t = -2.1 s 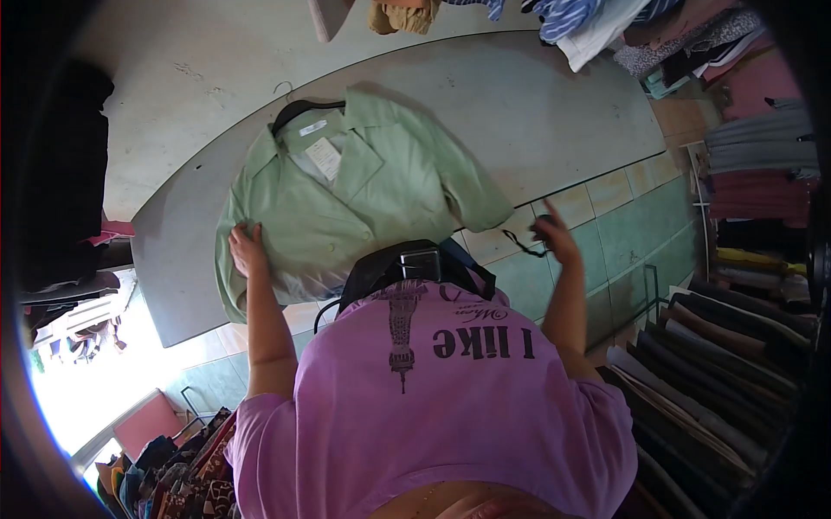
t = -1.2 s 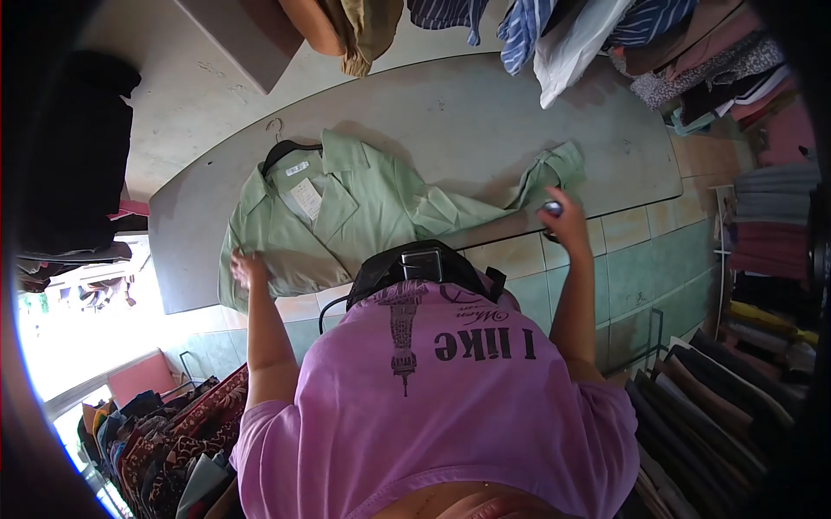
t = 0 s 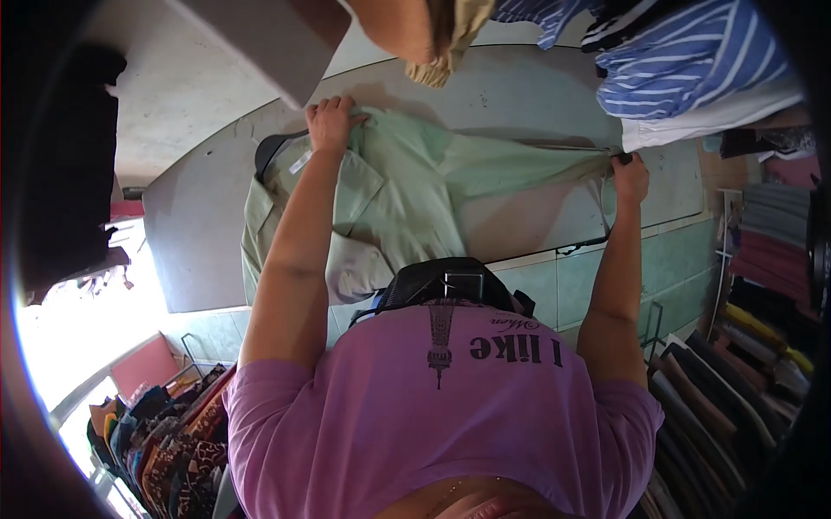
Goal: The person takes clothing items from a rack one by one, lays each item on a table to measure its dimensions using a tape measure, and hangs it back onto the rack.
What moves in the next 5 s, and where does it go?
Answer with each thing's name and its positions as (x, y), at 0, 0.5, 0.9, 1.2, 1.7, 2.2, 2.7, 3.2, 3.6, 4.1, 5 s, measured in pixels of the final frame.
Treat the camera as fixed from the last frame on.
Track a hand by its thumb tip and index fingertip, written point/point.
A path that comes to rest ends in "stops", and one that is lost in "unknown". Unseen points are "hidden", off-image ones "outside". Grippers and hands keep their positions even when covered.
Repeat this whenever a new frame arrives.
black retractable tape measure with strap: (623, 160) (525, 154) (394, 128) (409, 112) (414, 115) (456, 137) (619, 163) (640, 166) (640, 165) (615, 165) (471, 176)
left hand: (365, 119)/(354, 106) (355, 138)/(358, 123) (373, 129)/(380, 132) (322, 126)/(320, 127) (321, 129)/(315, 123) (429, 129)/(427, 130) (402, 127)/(396, 124) (401, 126)/(395, 123) (401, 124)/(393, 120) (439, 150)/(433, 143) (457, 143)/(453, 141)
right hand: (613, 158)/(627, 155) (516, 158)/(526, 139) (394, 138)/(399, 122) (408, 119)/(412, 105) (418, 124)/(422, 108) (460, 145)/(466, 133) (616, 169)/(620, 157) (637, 172)/(640, 161) (634, 171)/(639, 159) (607, 167)/(610, 163) (467, 182)/(485, 173)

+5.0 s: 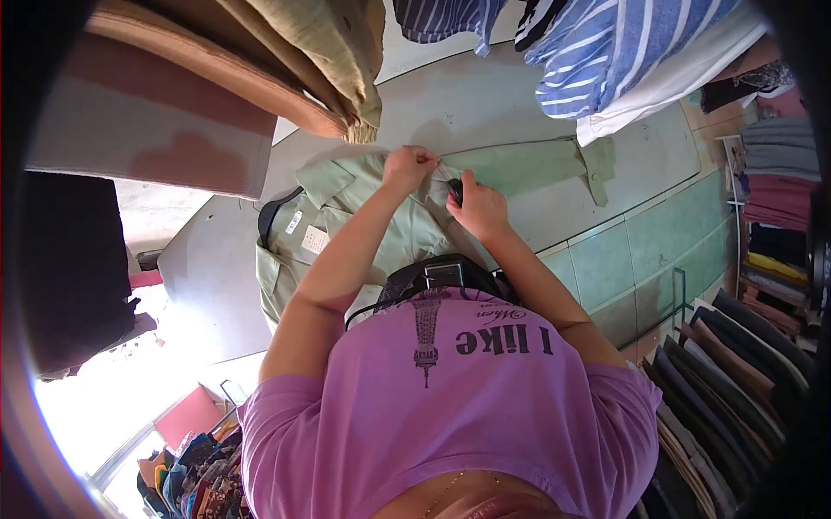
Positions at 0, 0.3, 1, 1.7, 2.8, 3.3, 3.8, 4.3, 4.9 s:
light green jacket on a black hanger: (396, 236) (396, 236) (396, 236) (358, 254) (313, 215) (317, 226) (330, 233) (320, 225) (320, 225)
black retractable tape measure with strap: (456, 191) (469, 212) (473, 227) (447, 265) (540, 177) (379, 242) (391, 266) (286, 291) (298, 264)
left hand: (436, 161)/(434, 159) (426, 157)/(423, 154) (419, 163)/(418, 151) (269, 275)/(257, 275) (246, 313)/(247, 317) (246, 314)/(244, 318) (237, 315)/(221, 306) (280, 287)/(288, 282) (228, 284)/(225, 283)
right hand: (453, 197)/(469, 185) (464, 219)/(479, 208) (469, 231)/(482, 219) (436, 265)/(435, 256) (504, 167)/(533, 163) (368, 243)/(377, 236) (376, 266)/(384, 257) (291, 295)/(283, 287) (304, 268)/(298, 260)

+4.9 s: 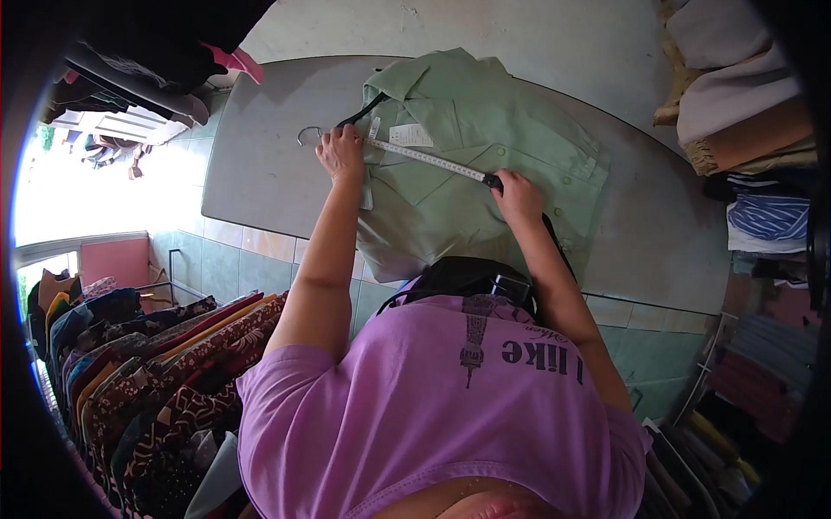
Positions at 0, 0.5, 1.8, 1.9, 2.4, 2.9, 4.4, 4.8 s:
light green jacket on a black hanger: (465, 162) (465, 162) (465, 162) (465, 162) (466, 172) (484, 173) (718, 237) (721, 235)
black retractable tape measure with strap: (493, 182) (488, 177) (605, 228) (606, 228) (678, 259) (766, 293) hidden hidden
right hand: (496, 189)/(500, 179) (491, 184)/(498, 175) (605, 235)/(609, 224) (604, 235)/(609, 224) (678, 262)/(687, 259) (763, 277)/(761, 275) unknown

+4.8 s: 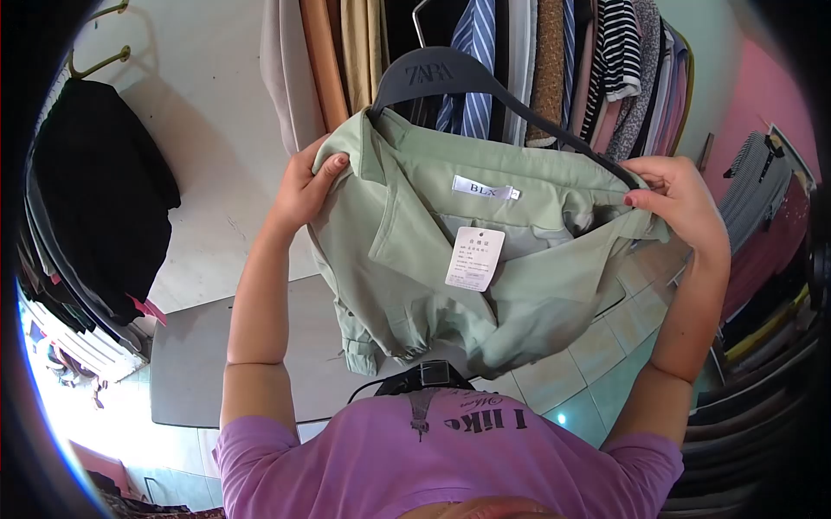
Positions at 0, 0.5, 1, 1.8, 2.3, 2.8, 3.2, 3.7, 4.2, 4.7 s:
light green jacket on a black hanger: (474, 259) (456, 261) (423, 246) (465, 230) (490, 245) (513, 190) (468, 65) (399, 48) (396, 60) (418, 169)
left hand: (343, 153)/(349, 145) (343, 161)/(339, 154) (321, 162)/(311, 148) (358, 124)/(353, 111) (389, 123)/(385, 104) (304, 99)/(300, 99) (322, 282)/(299, 263) (318, 362)/(297, 348) stops
right hand: (630, 199)/(616, 172) (611, 189)/(597, 174) (566, 164)/(556, 142) (584, 139)/(567, 88) (640, 169)/(625, 115) (615, 21)/outside outside outside outside outside

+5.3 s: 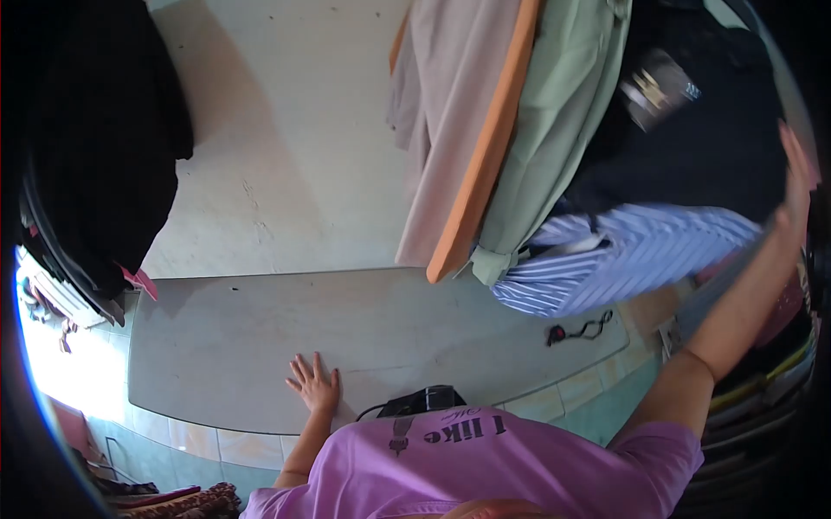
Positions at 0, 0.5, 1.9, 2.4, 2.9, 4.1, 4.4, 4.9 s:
black retractable tape measure with strap: (556, 333) (556, 333) (556, 333) (556, 333) (556, 333) (583, 378) (402, 360) (340, 337)
navy shirt with blue striped sleeves on a hanger: (669, 156) (652, 336) (370, 357) (358, 354) (354, 351) stops
left hand: (334, 373)/(314, 355) (484, 356)/(486, 330) (264, 350)/(243, 330) (305, 360)/(282, 332) (240, 410)/(234, 400) (264, 395)/(242, 367) (311, 361)/(320, 352) (289, 339)/(287, 338)
right hand: (789, 136)/(783, 123) (766, 398)/(767, 382) (458, 308)/(458, 283) (411, 331)/(417, 309) (428, 337)/(442, 318) (574, 374)/(587, 363) (393, 368)/(393, 353) (340, 343)/(337, 331)

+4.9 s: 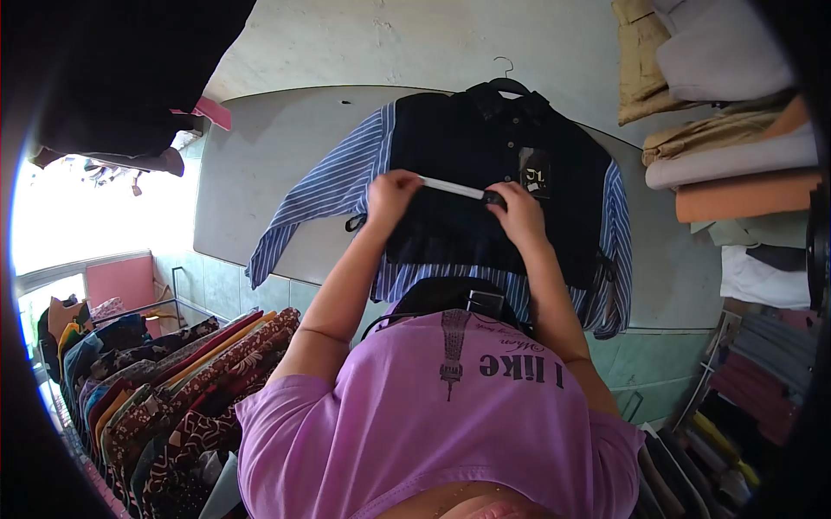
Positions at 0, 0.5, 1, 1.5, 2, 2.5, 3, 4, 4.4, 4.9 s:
black retractable tape measure with strap: (493, 199) (510, 187) (613, 216) (614, 216) (608, 219) (610, 262) (581, 343) (580, 205) (510, 143) (550, 147)
navy shirt with blue striped sleeves on a hanger: (491, 201) (491, 201) (491, 201) (491, 201) (491, 201) (456, 201) (424, 201) (431, 197) stops
left hand: (419, 182)/(415, 180) (388, 174)/(383, 171) (388, 176)/(383, 172) (388, 176)/(383, 171) (405, 201)/(381, 168) unknown
right hand: (491, 206)/(493, 190) (510, 192)/(511, 178) (606, 222)/(610, 209) (609, 223)/(612, 210) (599, 225)/(607, 215) (606, 265)/(606, 260) (581, 335)/(579, 327) (577, 206)/(582, 193) (509, 148)/(514, 134) (549, 150)/(551, 139)

